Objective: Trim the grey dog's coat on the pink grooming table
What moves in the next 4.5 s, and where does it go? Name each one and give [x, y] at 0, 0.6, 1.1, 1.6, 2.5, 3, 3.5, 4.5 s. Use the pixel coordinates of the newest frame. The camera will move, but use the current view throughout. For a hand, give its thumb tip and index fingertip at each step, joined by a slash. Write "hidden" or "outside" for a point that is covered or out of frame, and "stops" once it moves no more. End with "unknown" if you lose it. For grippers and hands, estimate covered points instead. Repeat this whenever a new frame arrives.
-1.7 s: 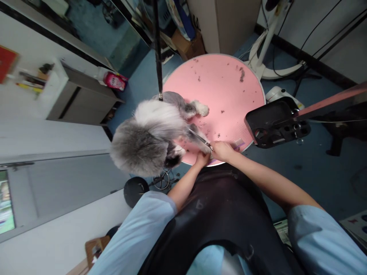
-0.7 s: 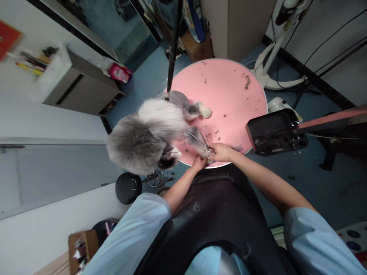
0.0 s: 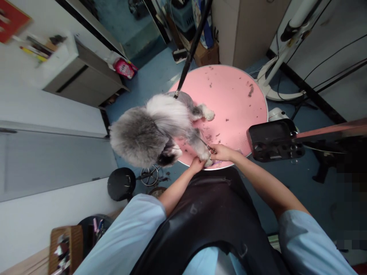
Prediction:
silver grooming scissors: [207, 147] [210, 149] [210, 148] [211, 146] [213, 151] [210, 156] [210, 162] [201, 159]
grey and white dog: [161, 128] [162, 127] [164, 127] [169, 125] [169, 121] [168, 119] [170, 116] [171, 95]
left hand: [209, 159]/[209, 152] [209, 161]/[209, 155] [209, 164]/[208, 152] [209, 164]/[210, 157] [209, 162]/[211, 158] [208, 161]/[210, 160] [210, 159]/[207, 162] [215, 153]/[217, 155]
right hand: [213, 156]/[208, 154] [211, 157]/[207, 154] [213, 157]/[206, 153] [215, 156]/[208, 151] [213, 165]/[214, 160] [210, 170]/[211, 165] [211, 176]/[210, 169] [203, 170]/[205, 164]

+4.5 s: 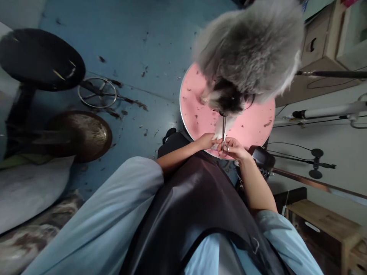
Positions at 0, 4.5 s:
silver grooming scissors: [224, 137] [221, 124]
right hand: [224, 147]/[217, 144] [217, 128]/[216, 130]

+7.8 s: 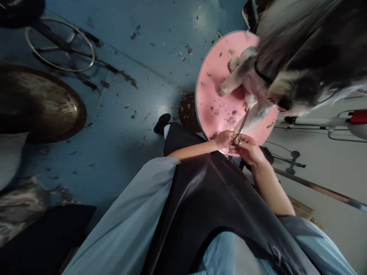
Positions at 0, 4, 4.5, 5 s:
silver grooming scissors: [241, 130] [219, 107] stops
purple metal comb: hidden [238, 104] [233, 141] [231, 140]
right hand: [233, 141]/[232, 137] [224, 94]/[218, 96] [223, 133]/[219, 136] [214, 115]/[215, 113]

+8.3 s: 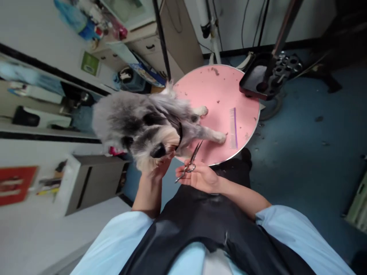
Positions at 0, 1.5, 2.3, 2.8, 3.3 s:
silver grooming scissors: [191, 160] [187, 141] [188, 138] [190, 138] [195, 140]
right hand: [184, 167]/[185, 164] [183, 142]/[188, 138] [186, 139]/[190, 138] [190, 138]/[193, 137] [193, 139]/[197, 138]

